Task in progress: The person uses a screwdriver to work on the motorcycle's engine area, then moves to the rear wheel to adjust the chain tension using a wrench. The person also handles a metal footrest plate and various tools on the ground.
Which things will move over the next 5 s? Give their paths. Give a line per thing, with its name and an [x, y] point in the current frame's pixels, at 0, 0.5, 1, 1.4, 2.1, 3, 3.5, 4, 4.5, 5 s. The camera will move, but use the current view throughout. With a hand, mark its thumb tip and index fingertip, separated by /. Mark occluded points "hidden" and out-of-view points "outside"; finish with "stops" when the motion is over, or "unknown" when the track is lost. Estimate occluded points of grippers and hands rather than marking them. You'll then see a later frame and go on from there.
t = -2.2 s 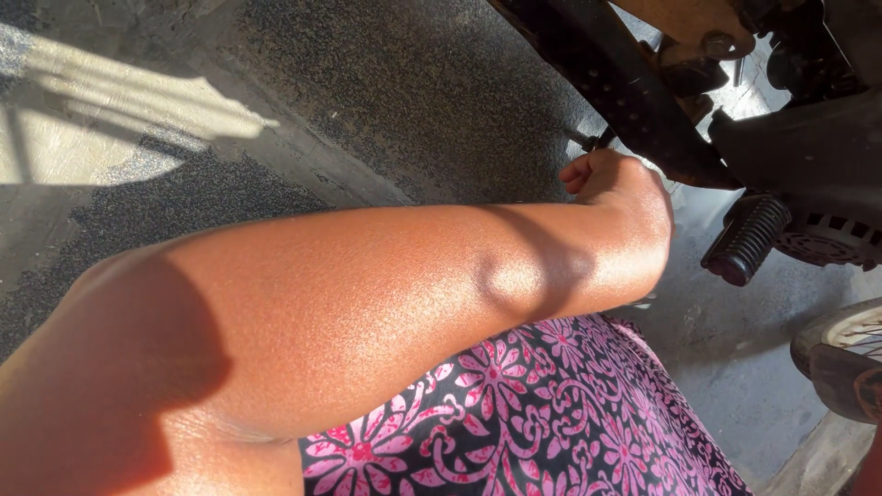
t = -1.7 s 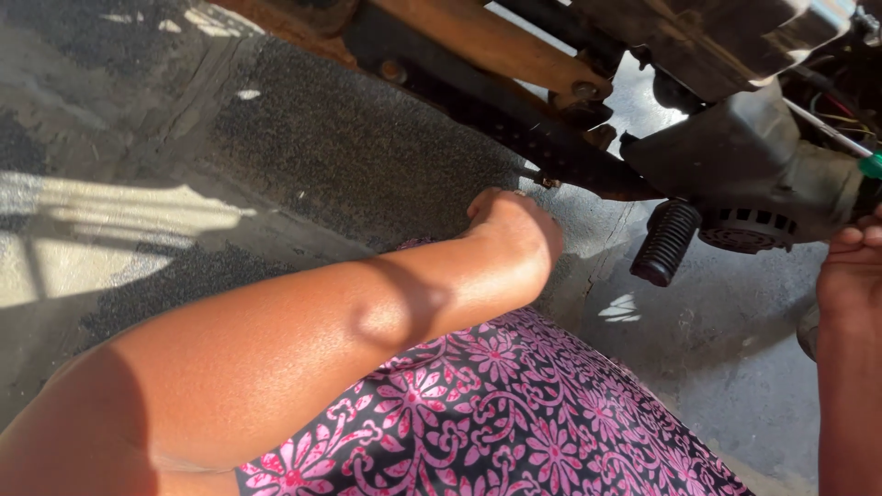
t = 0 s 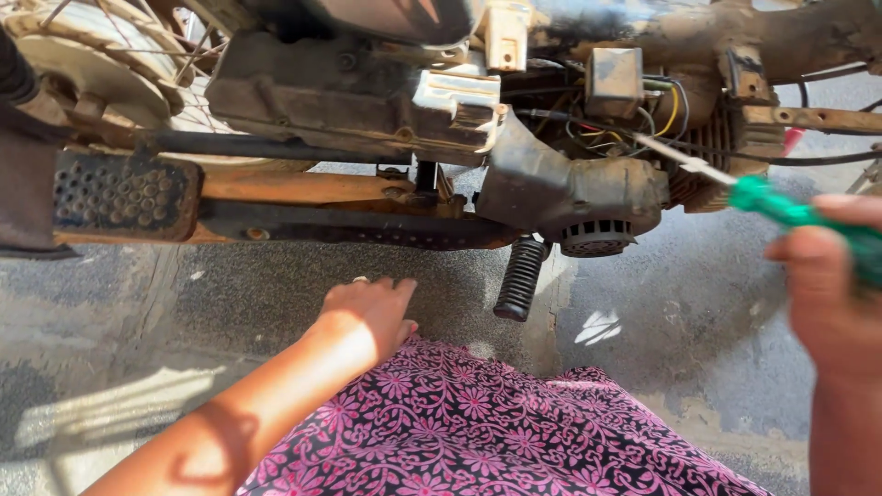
green-handled screwdriver: [751, 193] [703, 218] [782, 224] [747, 178] [828, 289] [815, 299] [758, 281] [744, 282] [742, 287] [758, 281]
left hand: [416, 329]/[406, 282] [385, 327]/[381, 272] [395, 315]/[394, 262] [412, 312]/[412, 256] [433, 297]/[428, 255] [540, 286]/[527, 297] [542, 282]/[527, 296] [536, 232]/[477, 231] [500, 178]/[505, 233] [498, 175]/[493, 231]
right hand: [786, 235]/[804, 217] [730, 252]/[759, 243] [822, 280]/[853, 267] [763, 229]/[790, 228] outside [877, 327]/[880, 335] [810, 313]/[806, 320] [783, 323]/[790, 320] [780, 318]/[789, 322] [800, 316]/[801, 317]

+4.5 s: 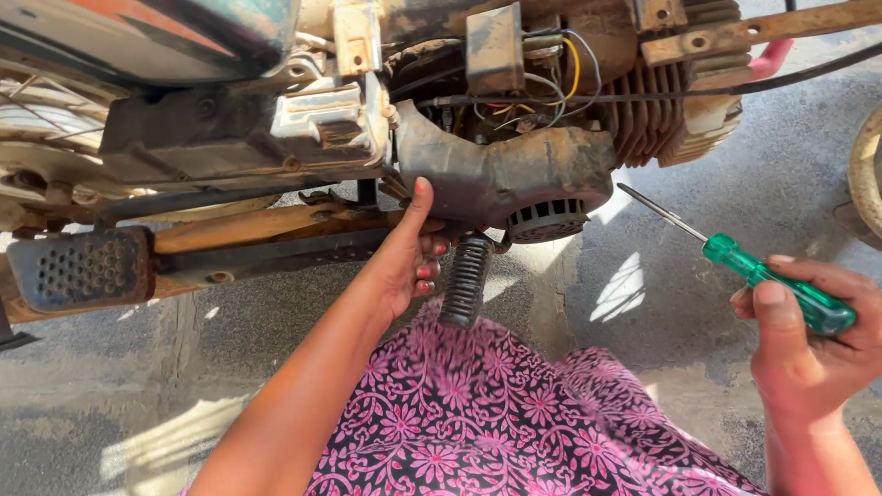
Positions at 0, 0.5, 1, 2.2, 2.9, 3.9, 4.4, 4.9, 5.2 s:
green-handled screwdriver: [725, 251] [741, 243] [605, 271] [731, 295] [634, 237] [567, 282] [514, 265] [544, 323] [564, 323]
left hand: [419, 181]/[456, 232] [418, 179]/[445, 231] [440, 226]/[414, 207] [428, 199]/[406, 201] [430, 197]/[408, 201] [428, 198]/[407, 192] [429, 199]/[410, 190] stops
right hand: [773, 284]/[789, 286] [793, 281]/[800, 279] [610, 249]/[620, 190] [752, 332]/[734, 312] [626, 257]/[640, 237] [573, 325]/[587, 303] [506, 292]/[486, 286] [537, 352]/[557, 342] [560, 350]/[575, 343]

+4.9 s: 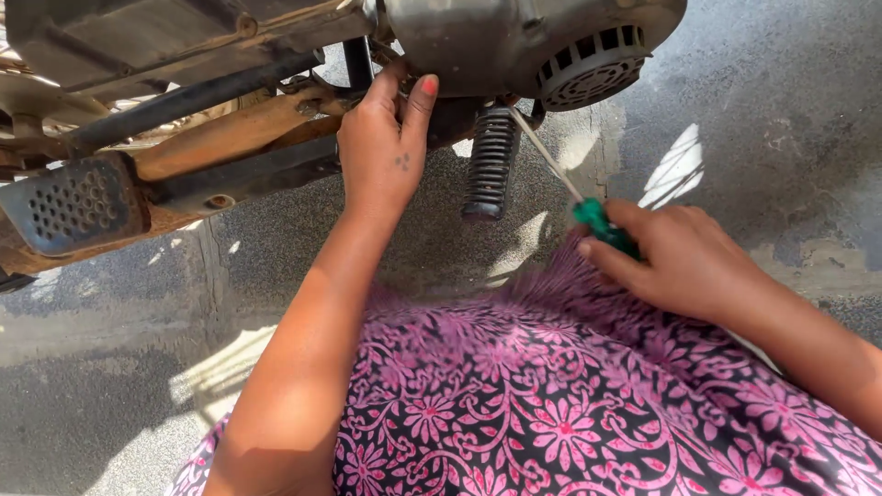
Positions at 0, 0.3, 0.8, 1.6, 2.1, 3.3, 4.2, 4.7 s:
green-handled screwdriver: [588, 212] [611, 211] [593, 170] [723, 182] hidden [685, 139] [649, 158] [674, 154]
left hand: [436, 76]/[413, 66] [438, 80]/[411, 65] [441, 90]/[411, 66] [440, 77]/[413, 74] [398, 190]/[356, 122] [155, 139]/[101, 75] [82, 109]/[98, 90] [63, 85]/[114, 75]
right hand: [582, 245]/[604, 233] [608, 241]/[624, 232] [604, 199]/[616, 185] [737, 218]/[750, 191] unknown

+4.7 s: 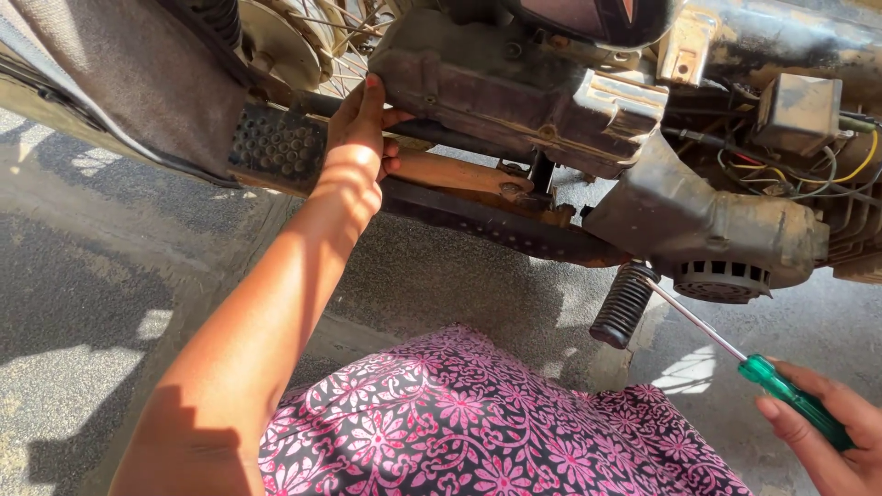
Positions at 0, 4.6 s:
green-handled screwdriver: [755, 368] [796, 367]
left hand: [371, 75]/[390, 83] [387, 211]/[386, 209]
right hand: [763, 409]/[773, 370] [792, 402]/[810, 382]

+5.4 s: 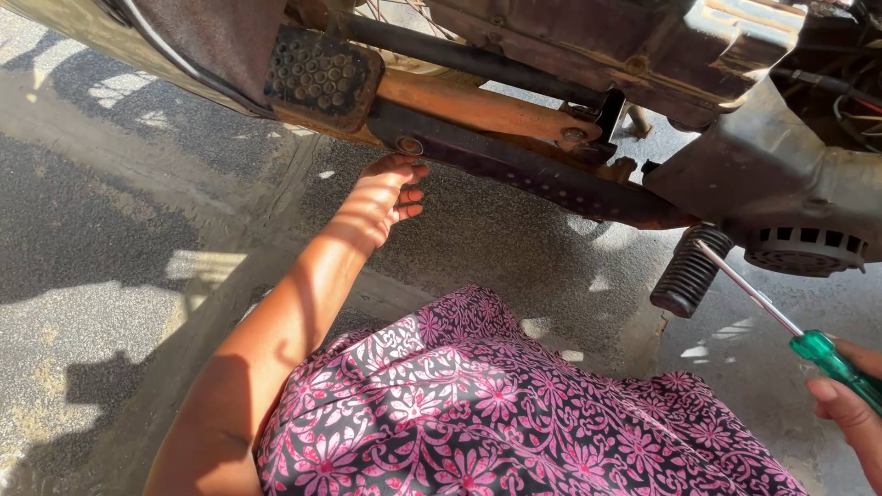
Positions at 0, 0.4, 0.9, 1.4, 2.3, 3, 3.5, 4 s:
green-handled screwdriver: [810, 346] [820, 343] [805, 350] [800, 353] [801, 359] [810, 350] [805, 344] [836, 333]
left hand: [410, 170]/[416, 160] [488, 171]/[470, 161] [569, 128]/[572, 147] [569, 129]/[581, 149] [585, 144]/[573, 171] [482, 140]/[474, 166] [328, 121]/[338, 141] [313, 123]/[315, 133]
right hand: [800, 382]/[826, 357] [808, 381]/[837, 358] [802, 387]/[828, 362] [801, 395]/[814, 357] [799, 396]/[811, 367] [797, 382]/[807, 350] [786, 373]/[806, 354] [841, 376]/[862, 336]

